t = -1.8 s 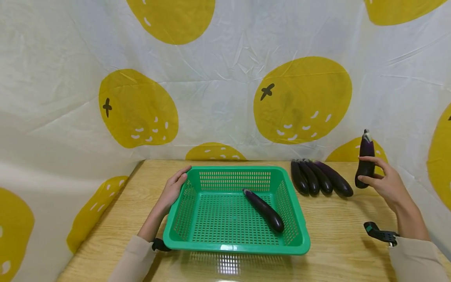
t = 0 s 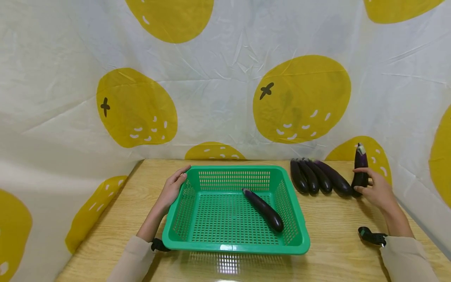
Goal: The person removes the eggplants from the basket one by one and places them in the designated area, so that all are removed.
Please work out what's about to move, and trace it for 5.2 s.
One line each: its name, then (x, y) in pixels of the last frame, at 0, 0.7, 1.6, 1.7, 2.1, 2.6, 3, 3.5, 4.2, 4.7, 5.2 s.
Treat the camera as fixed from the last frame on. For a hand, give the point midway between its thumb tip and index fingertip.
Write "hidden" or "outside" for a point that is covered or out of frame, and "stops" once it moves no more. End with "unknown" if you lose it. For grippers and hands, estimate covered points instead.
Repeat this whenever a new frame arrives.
dark purple eggplant: (360, 171) (357, 171) (347, 173) stops
right hand: (362, 179) (360, 182) (362, 182) (361, 182) (361, 182) (360, 181) (360, 181) (360, 181) (360, 180) (357, 173) (342, 163)

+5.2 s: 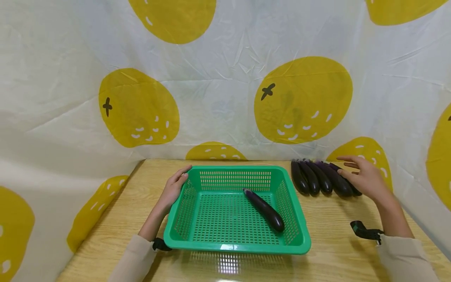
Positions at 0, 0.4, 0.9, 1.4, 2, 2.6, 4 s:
right hand: (342, 164) (326, 163) (299, 167) (271, 170) (254, 181) (251, 194) (255, 204)

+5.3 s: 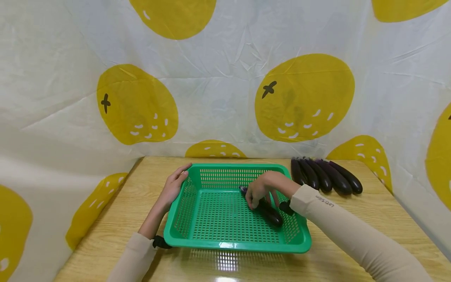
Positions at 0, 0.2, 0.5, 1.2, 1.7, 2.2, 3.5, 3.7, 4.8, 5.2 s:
dark purple eggplant: (263, 207) (262, 205) (259, 199) (272, 178) (307, 163) (329, 162) (369, 165) (373, 166) (379, 174) (375, 173)
right hand: (257, 209) (257, 207) (255, 201) (270, 180) (309, 165) (331, 165) (366, 165) (370, 167) (377, 180) (379, 181)

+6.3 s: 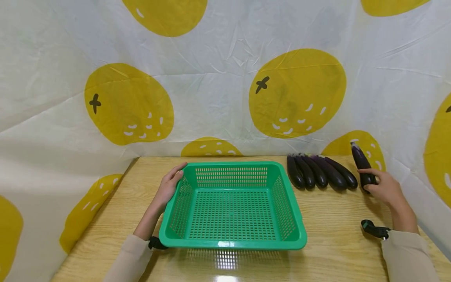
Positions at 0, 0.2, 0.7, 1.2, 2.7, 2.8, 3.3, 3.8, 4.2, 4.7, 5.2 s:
dark purple eggplant: (363, 167) (362, 167) (362, 166) (358, 168) (351, 169) stops

